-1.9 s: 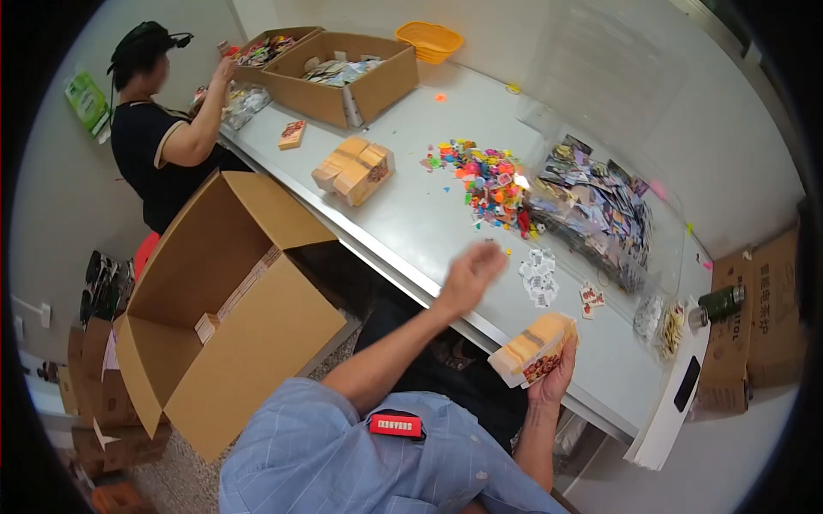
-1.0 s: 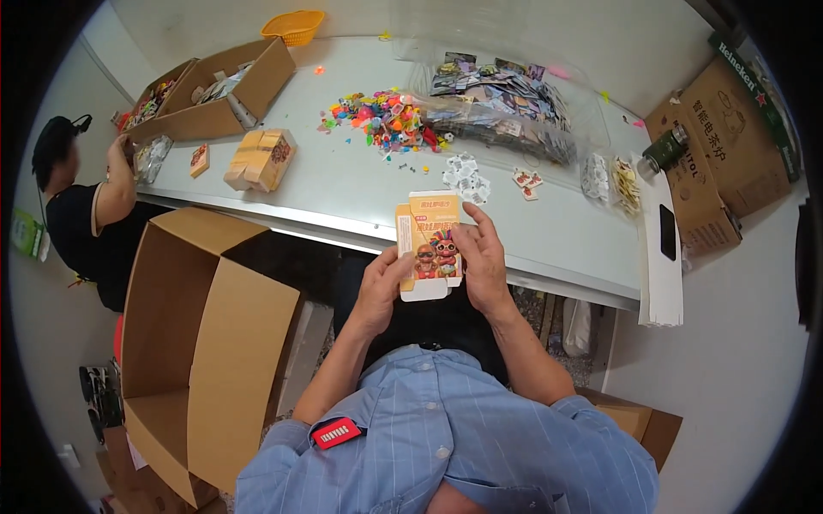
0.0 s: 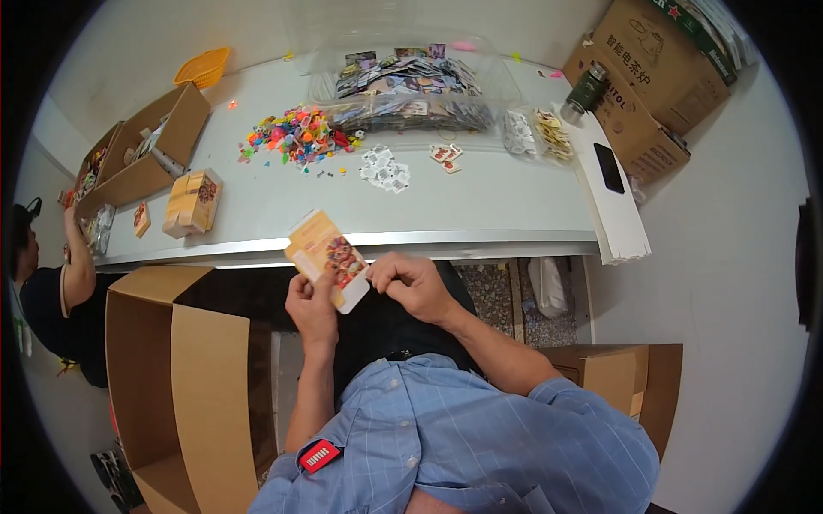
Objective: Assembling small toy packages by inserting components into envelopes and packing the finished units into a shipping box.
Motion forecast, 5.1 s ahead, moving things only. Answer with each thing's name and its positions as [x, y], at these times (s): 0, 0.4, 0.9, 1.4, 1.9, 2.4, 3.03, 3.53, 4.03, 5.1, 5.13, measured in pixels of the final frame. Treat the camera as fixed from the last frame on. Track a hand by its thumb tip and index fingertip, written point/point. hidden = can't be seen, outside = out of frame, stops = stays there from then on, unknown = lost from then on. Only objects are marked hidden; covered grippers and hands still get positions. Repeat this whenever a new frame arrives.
stack of flat yellow cartons: [327, 260] [332, 285] [414, 340] [325, 295] [335, 253] [368, 224] [372, 230] [372, 233] [372, 237] [383, 248] [383, 250]
thin rubber band: hidden [378, 269] [431, 247] [488, 201] hidden hidden hidden hidden hidden hidden hidden
left hand: [329, 270]/[322, 267] [318, 291]/[329, 282] [380, 341]/[401, 321] [301, 310]/[315, 279] [312, 268]/[326, 245] [357, 235]/[359, 226] [356, 237]/[367, 229] [355, 240]/[370, 234] [362, 255]/[368, 239] [367, 264]/[361, 241] [366, 264]/[365, 244]
right hand: [385, 287]/[385, 286] [401, 278]/[400, 279] [426, 191]/[419, 190] [494, 205]/[494, 206] [557, 114]/[558, 119] [463, 182]/[459, 166] [389, 228]/[396, 203] [393, 226]/[394, 211] [393, 235]/[394, 213] [403, 253]/[391, 228] [402, 253]/[390, 230]

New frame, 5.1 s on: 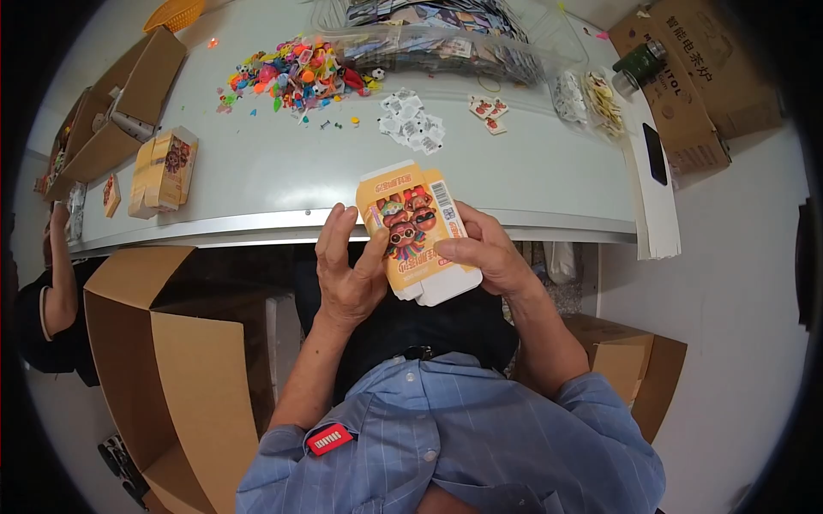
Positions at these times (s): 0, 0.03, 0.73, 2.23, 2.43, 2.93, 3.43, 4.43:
stack of flat yellow cartons: [414, 234] [414, 236] [389, 229] [423, 235] [412, 268] [471, 209] [543, 156] [536, 144]
left hand: [389, 248]/[387, 226] [387, 247]/[392, 231] [380, 244]/[388, 226] [404, 321]/[388, 292] [418, 273]/[384, 218] [451, 235]/[413, 190] [427, 210]/[414, 189] [419, 201]/[411, 191]
right hand: [445, 248]/[422, 205] [444, 248]/[421, 206] [453, 244]/[427, 206] [444, 237]/[460, 161] [426, 255]/[425, 185] [485, 205]/[482, 175] [559, 140]/[549, 141] [515, 150]/[579, 126]

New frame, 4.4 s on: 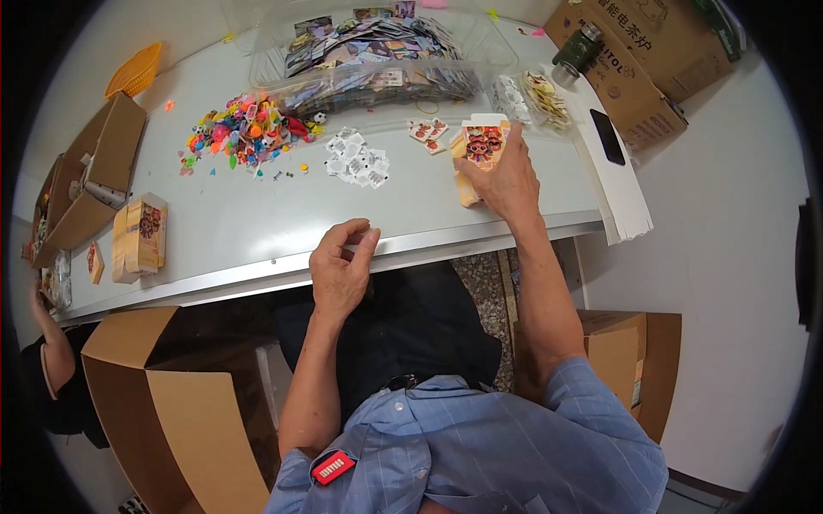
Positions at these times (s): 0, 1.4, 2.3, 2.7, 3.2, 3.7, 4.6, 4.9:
stack of flat yellow cartons: [480, 154] [488, 144] [488, 142] [465, 145] [460, 147] stops
single yellow printed carton: hidden hidden hidden hidden hidden [430, 162] [417, 174] [418, 171]
bunch of small red-and-white packets: [428, 134] [429, 130] [364, 140] stops
left hand: [373, 233]/[366, 225] [470, 158]/[459, 147] [465, 147]/[440, 132] [429, 167]/[423, 144] [461, 187]/[451, 154] [455, 210]/[440, 175] [453, 238]/[422, 196] [453, 245]/[428, 198]
right hand: [459, 165]/[521, 127] [483, 145]/[502, 132] [480, 143]/[499, 137] [433, 171]/[474, 132] [462, 171]/[482, 140] [467, 170]/[486, 141] [436, 182]/[458, 158] [424, 191]/[447, 167]

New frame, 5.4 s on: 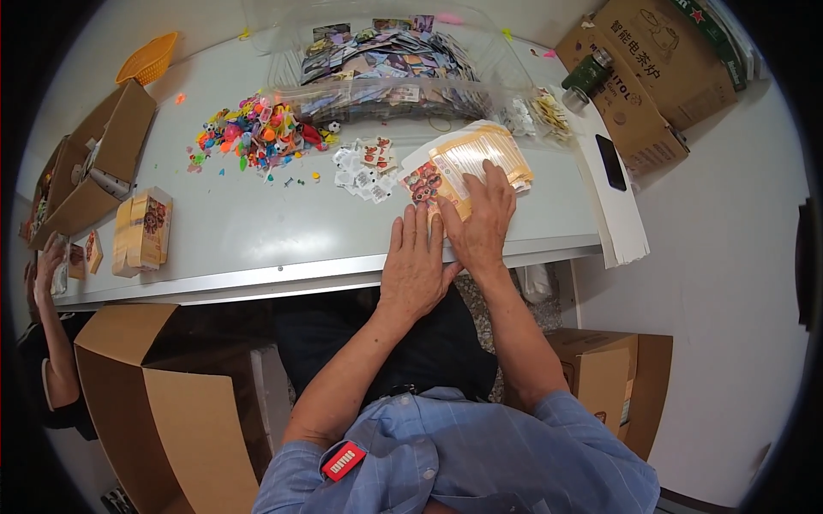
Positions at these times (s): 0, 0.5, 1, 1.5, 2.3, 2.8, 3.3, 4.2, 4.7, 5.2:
single yellow printed carton: [428, 190] [428, 193] [387, 282] [375, 306] [367, 351] [372, 367] [371, 372] [371, 373] [361, 333] [326, 266]
left hand: [460, 264]/[435, 216] [461, 267]/[434, 221] [394, 320]/[385, 226] [375, 310]/[369, 295] [348, 354]/[334, 330] [353, 368]/[352, 354] [355, 371]/[356, 358] [360, 376]/[358, 363] [369, 380]/[364, 374] [320, 286]/[305, 258]
right hand: [442, 202]/[470, 177] [447, 195]/[465, 180] [420, 268]/[405, 269] [395, 304]/[386, 315] [375, 343]/[369, 322] [382, 356]/[377, 348] [376, 354]/[368, 351] [382, 367]/[371, 356] [376, 330]/[363, 285] [374, 264]/[366, 211]

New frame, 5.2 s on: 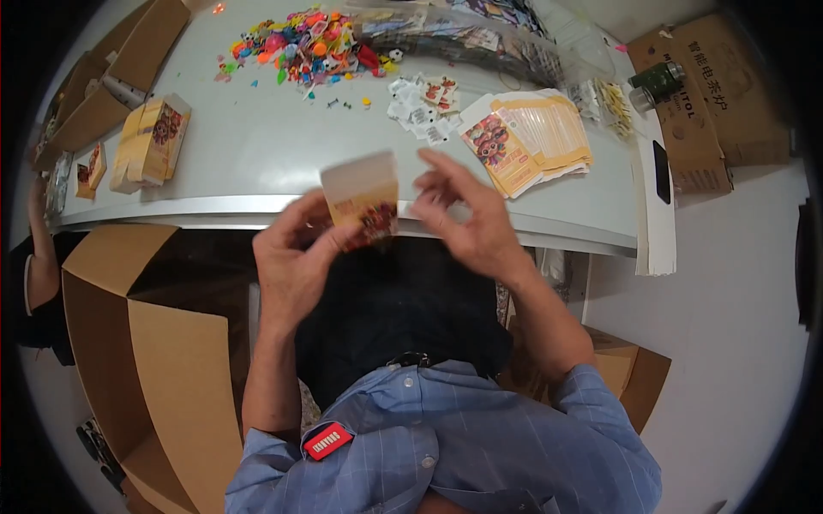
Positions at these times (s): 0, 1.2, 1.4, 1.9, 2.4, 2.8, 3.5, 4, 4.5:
single yellow printed carton: [363, 203] [363, 129] [364, 129] [359, 128] [368, 133] [364, 129] stops
shiny picture card packet: hidden hidden outside outside [361, 71] [363, 110] hidden hidden hidden
small yellow-backed packet: hidden hidden hidden hidden hidden hidden [446, 100] [400, 86] hidden
left hand: [351, 225]/[338, 190] [356, 157]/[342, 131] [356, 157]/[343, 131] [348, 150]/[337, 121] [355, 154]/[351, 123] stops
right hand: [419, 212]/[423, 149] [413, 2]/outside outside outside [384, 57]/[371, 27] [412, 53]/[400, 38] [445, 93]/[444, 88] [407, 90]/[403, 76] [379, 104]/[362, 91]

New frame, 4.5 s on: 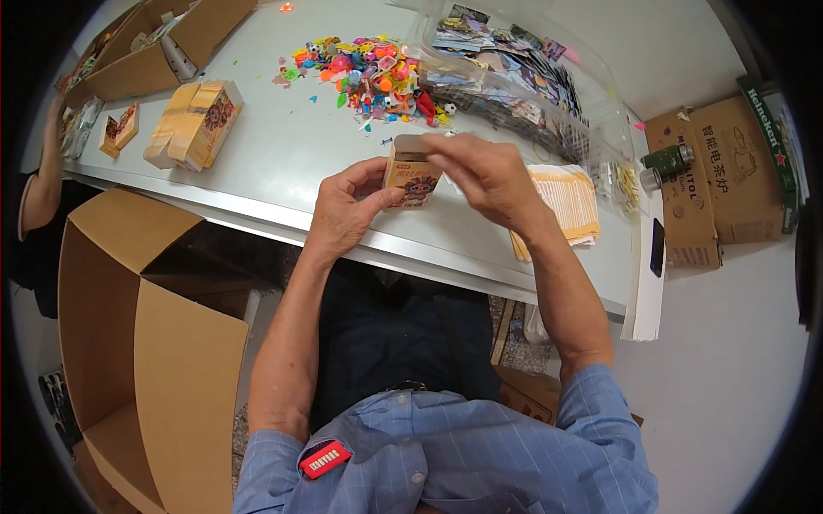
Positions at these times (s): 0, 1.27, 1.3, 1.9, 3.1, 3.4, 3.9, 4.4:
small blue plastic toy: hidden hidden hidden hidden [386, 118] [404, 96] [434, 117] hidden
right hand: [440, 158]/[430, 143] [507, 177]/[499, 171] [507, 174]/[499, 169] [445, 172]/[439, 160] [390, 123]/[382, 108] [405, 105]/[400, 91] [439, 135]/[433, 109] [442, 152]/[423, 128]

